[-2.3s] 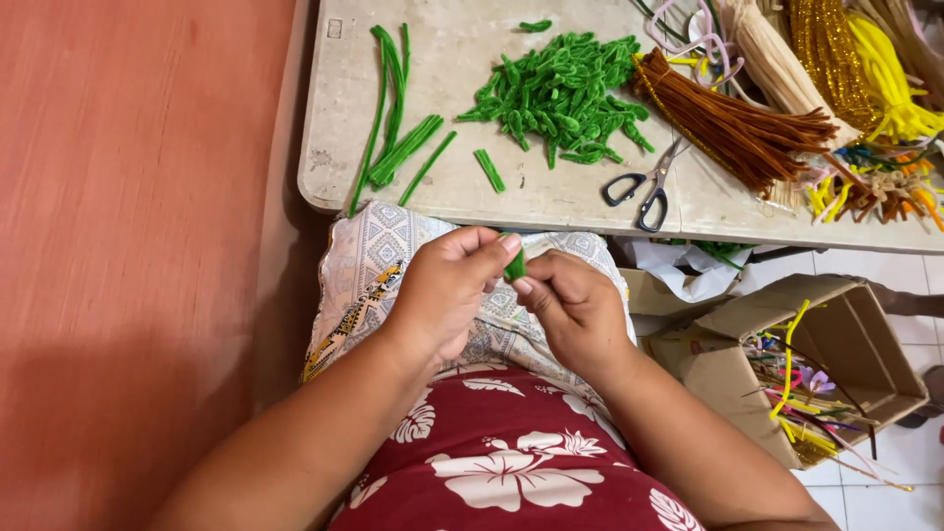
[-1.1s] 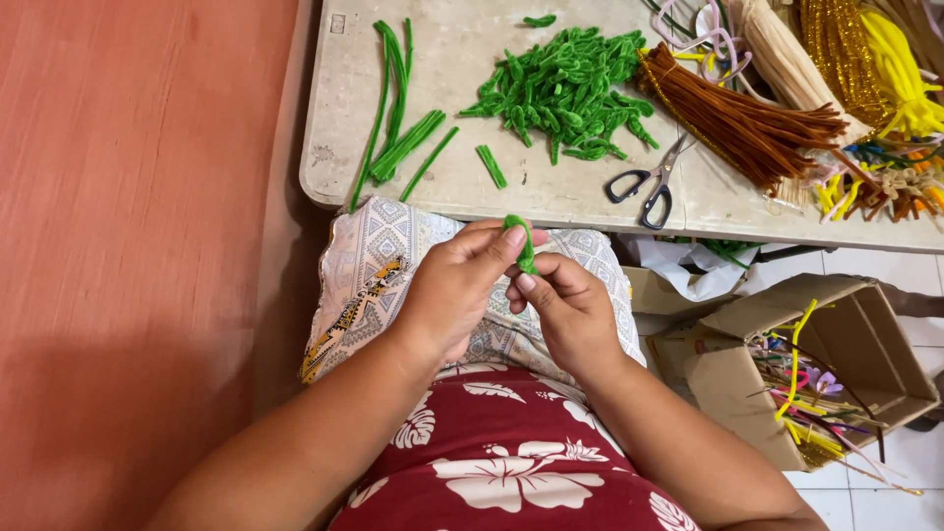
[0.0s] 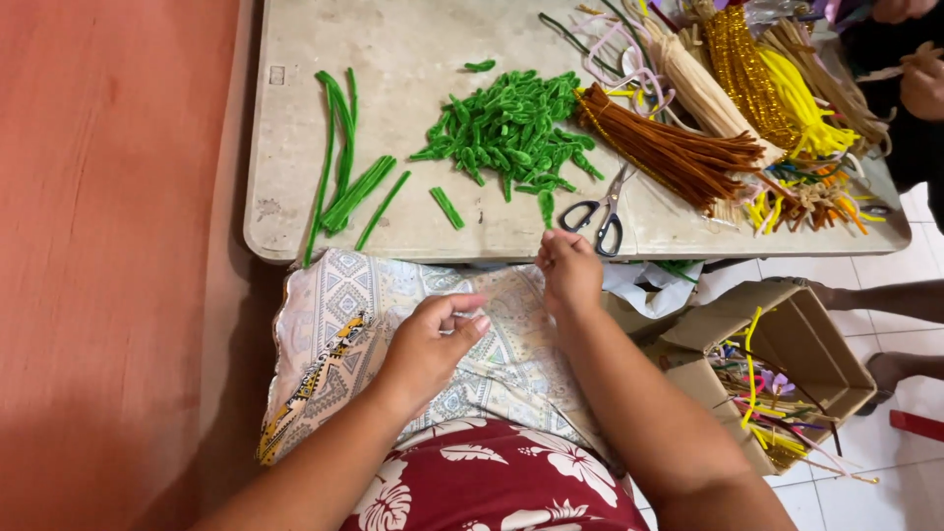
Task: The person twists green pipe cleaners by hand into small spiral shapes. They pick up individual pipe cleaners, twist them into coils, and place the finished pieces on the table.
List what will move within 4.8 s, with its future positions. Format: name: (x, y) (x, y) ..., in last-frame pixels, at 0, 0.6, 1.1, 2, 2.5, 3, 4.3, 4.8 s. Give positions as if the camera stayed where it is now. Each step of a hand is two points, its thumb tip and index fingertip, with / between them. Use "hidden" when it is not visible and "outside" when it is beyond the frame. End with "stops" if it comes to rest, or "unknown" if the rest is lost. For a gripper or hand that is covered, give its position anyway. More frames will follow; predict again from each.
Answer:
medium-length green pipe cleaner: (382, 211) (382, 211) (382, 211) (396, 199) (407, 196) (437, 241) (480, 282) (476, 283)
short green pipe cleaner piece: (450, 207) (449, 214) (460, 211) (494, 253) (457, 263) (473, 247) (471, 305) (463, 303)
short green pipe cleaner piece: (444, 209) (446, 213) (454, 214) (442, 239) stops
left hand: (486, 321)/(478, 299) (382, 265)/(383, 259) (419, 248)/(419, 237) (385, 223)/(383, 221) (402, 226)/(402, 218) (438, 273)/(435, 264) (472, 298)/(469, 299) (466, 293)/(467, 284)
right hand: (548, 233)/(552, 232) (458, 245)/(459, 236) (460, 231)/(465, 225) (488, 268)/(495, 265) (449, 274)/(456, 273) (480, 257)/(483, 257) (485, 302)/(480, 299) (488, 297)/(482, 296)

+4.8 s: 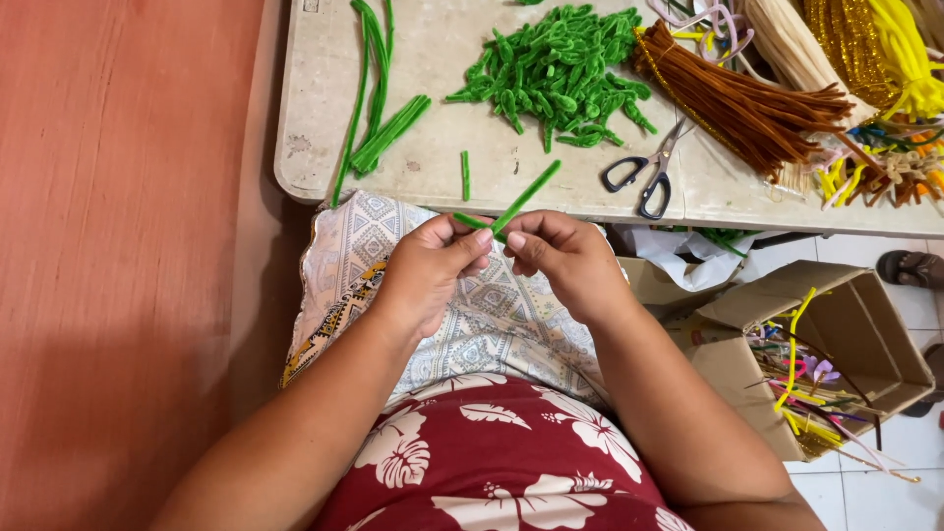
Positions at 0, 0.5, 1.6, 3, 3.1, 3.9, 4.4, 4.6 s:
short green pipe cleaner piece: (481, 227) (488, 226) (487, 235) stops
left hand: (489, 234)/(490, 225) (496, 235)/(492, 235) (499, 248)/(491, 246) (504, 252)/(501, 244) (500, 244)/(500, 245) (504, 247)/(497, 250) (487, 237)/(485, 243) (491, 243)/(488, 247)
right hand: (512, 239)/(505, 237) (507, 237)/(507, 242) (517, 250)/(517, 243) (508, 241)/(513, 238) (509, 241)/(516, 238) (509, 236)/(515, 235) (500, 272)/(504, 242) (506, 262)/(506, 254)

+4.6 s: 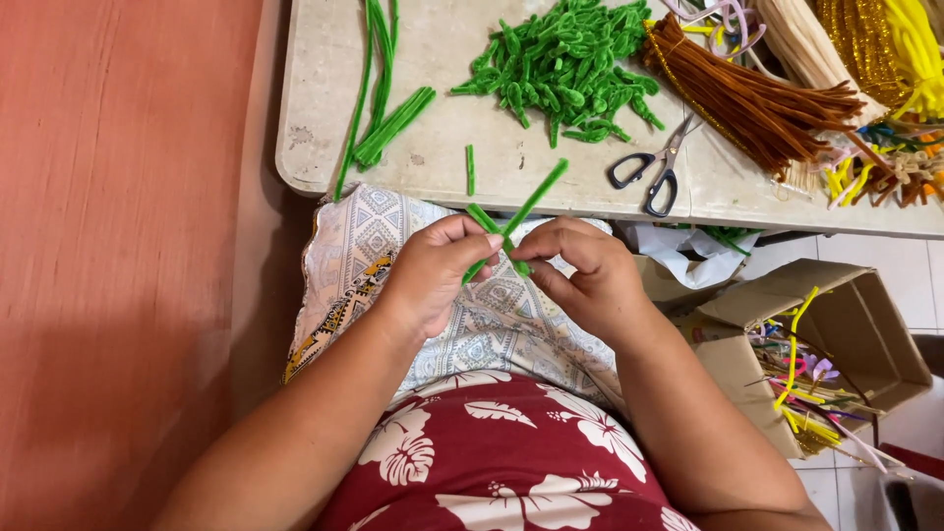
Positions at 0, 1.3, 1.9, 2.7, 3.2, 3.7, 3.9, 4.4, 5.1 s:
medium-length green pipe cleaner: (509, 229) (519, 245) (519, 250) (525, 250) (518, 252) (509, 261) (514, 258) (528, 261) (531, 245)
short green pipe cleaner piece: (501, 237) (532, 253) (535, 264) (539, 262) (542, 261) (521, 268) (530, 264) (554, 252) (557, 244)
left hand: (499, 241)/(495, 244) (511, 254)/(513, 251) (523, 251)/(521, 254) (517, 250)/(520, 246) (505, 249)/(503, 253) (505, 242)/(508, 250) (508, 243)/(510, 250) (519, 266)/(519, 249) (505, 252)/(497, 255)
right hand: (515, 261)/(515, 253) (527, 250)/(526, 251) (535, 262)/(530, 268) (524, 264)/(523, 253) (518, 258)/(524, 256) (522, 260)/(519, 264) (523, 261)/(527, 259) (534, 264)/(542, 260) (541, 251)/(543, 250)

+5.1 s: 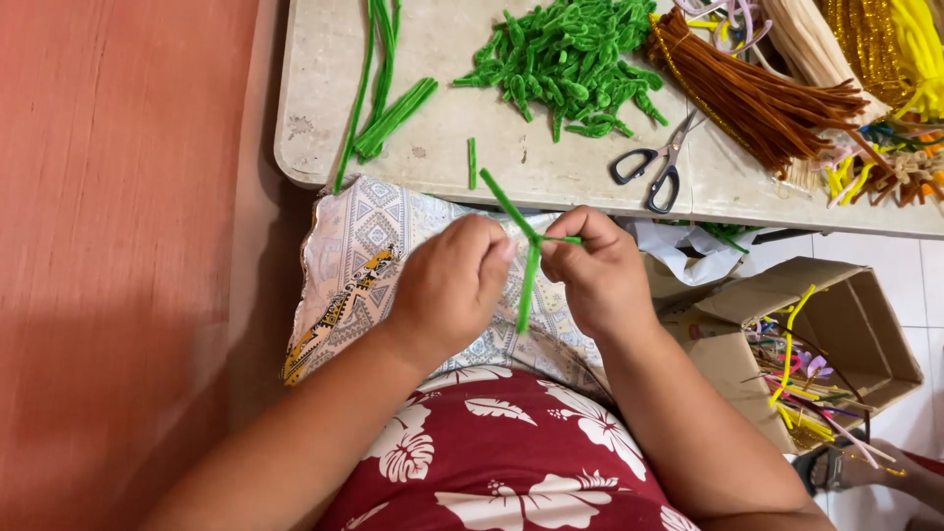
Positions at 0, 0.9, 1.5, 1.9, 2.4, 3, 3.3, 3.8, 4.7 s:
medium-length green pipe cleaner: (534, 240) (515, 246) (504, 243) (509, 244) (518, 267) (500, 259) (505, 278) (508, 276) (502, 264)
short green pipe cleaner piece: (561, 239) (544, 252) (531, 242) (532, 244) (534, 276) (519, 265) (520, 286) (524, 284) (524, 257)
left hand: (509, 247)/(500, 250) (512, 232)/(510, 243) (504, 238)/(502, 245) (511, 246)/(509, 250) (513, 283)/(510, 282) (502, 260)/(503, 261) (502, 272)/(505, 275) (501, 267)/(504, 273) (508, 268)/(507, 266)
right hand: (544, 246)/(546, 245) (523, 249)/(527, 247) (529, 252)/(529, 233) (530, 252)/(532, 235) (524, 249)/(530, 243) (556, 236)/(562, 193) (515, 270)/(518, 261) (524, 268)/(523, 266) (519, 267)/(516, 249)

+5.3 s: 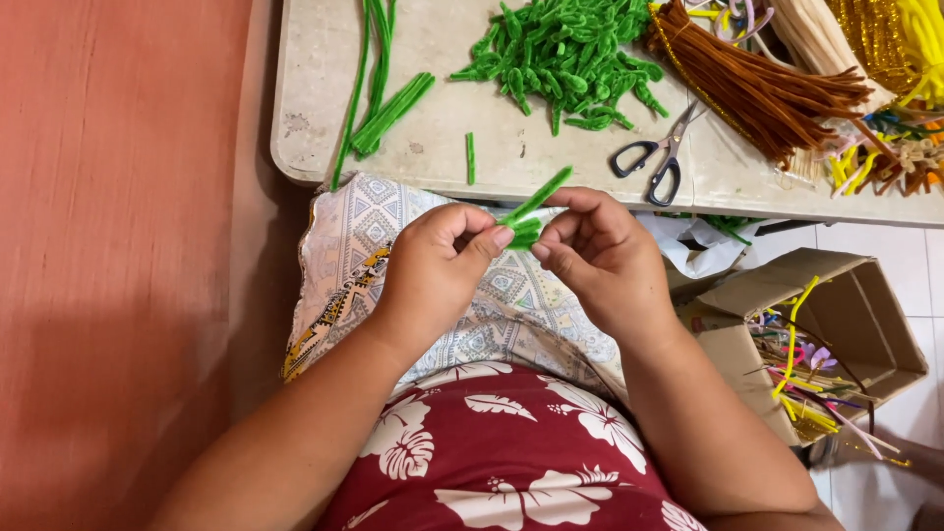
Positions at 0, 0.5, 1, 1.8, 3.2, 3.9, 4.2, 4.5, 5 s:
medium-length green pipe cleaner: (509, 226) (500, 235) (518, 247) (524, 248) (514, 253) (509, 264) (513, 270) (516, 264) (524, 275)
left hand: (504, 228)/(498, 235) (498, 236)/(487, 237) (502, 238)/(498, 244) (507, 244)/(499, 246) (499, 259)/(504, 263) (494, 241)/(499, 252) (497, 274)/(497, 281) (501, 282)/(503, 285) (521, 283)/(521, 284)
right hand: (538, 251)/(549, 194) (527, 261)/(590, 176) (515, 259)/(513, 230) (531, 252)/(528, 245) (525, 255)/(528, 242) (521, 256)/(521, 249) (516, 263)/(514, 257) (515, 273)/(512, 246) (525, 271)/(526, 258)

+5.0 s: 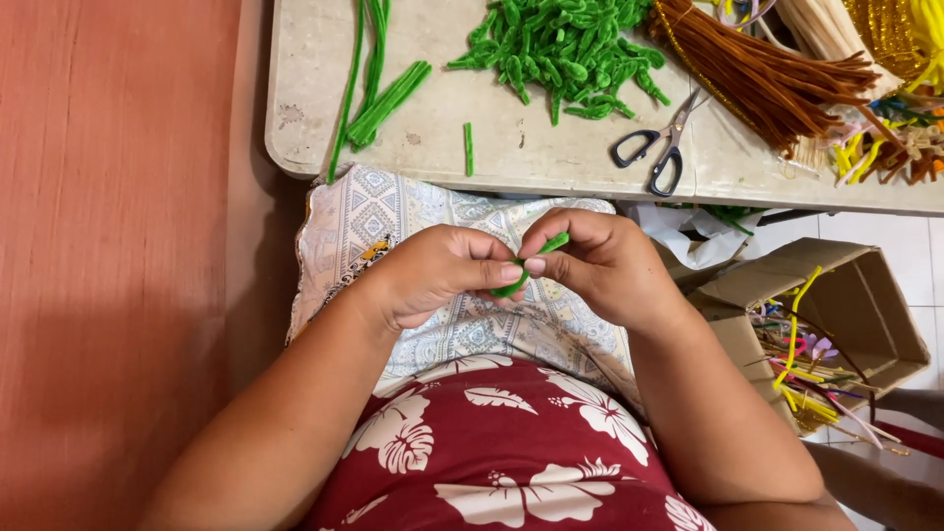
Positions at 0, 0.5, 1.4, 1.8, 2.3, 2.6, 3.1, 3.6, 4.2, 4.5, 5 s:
medium-length green pipe cleaner: (524, 268) (524, 269) (525, 232) (530, 244) (533, 247) (534, 247) (534, 285) (539, 269) (536, 255) (543, 258) (532, 295)
left hand: (521, 276)/(520, 278) (513, 279)/(513, 286) (517, 241)/(514, 248) (521, 245)/(521, 257) (516, 258)/(515, 257) (526, 267)/(516, 270) (530, 278)/(533, 295) (509, 259)/(507, 268) (521, 262)/(519, 273) (522, 269)/(527, 261) (536, 280)/(545, 297)
right hand: (525, 265)/(525, 251) (524, 261)/(527, 255) (538, 245)/(546, 233) (553, 254)/(533, 226) (597, 211)/(535, 242) (543, 261)/(543, 260) (543, 279)/(544, 273) (549, 273)/(539, 255) (550, 274)/(561, 234) (553, 270)/(547, 262) (553, 283)/(557, 277)

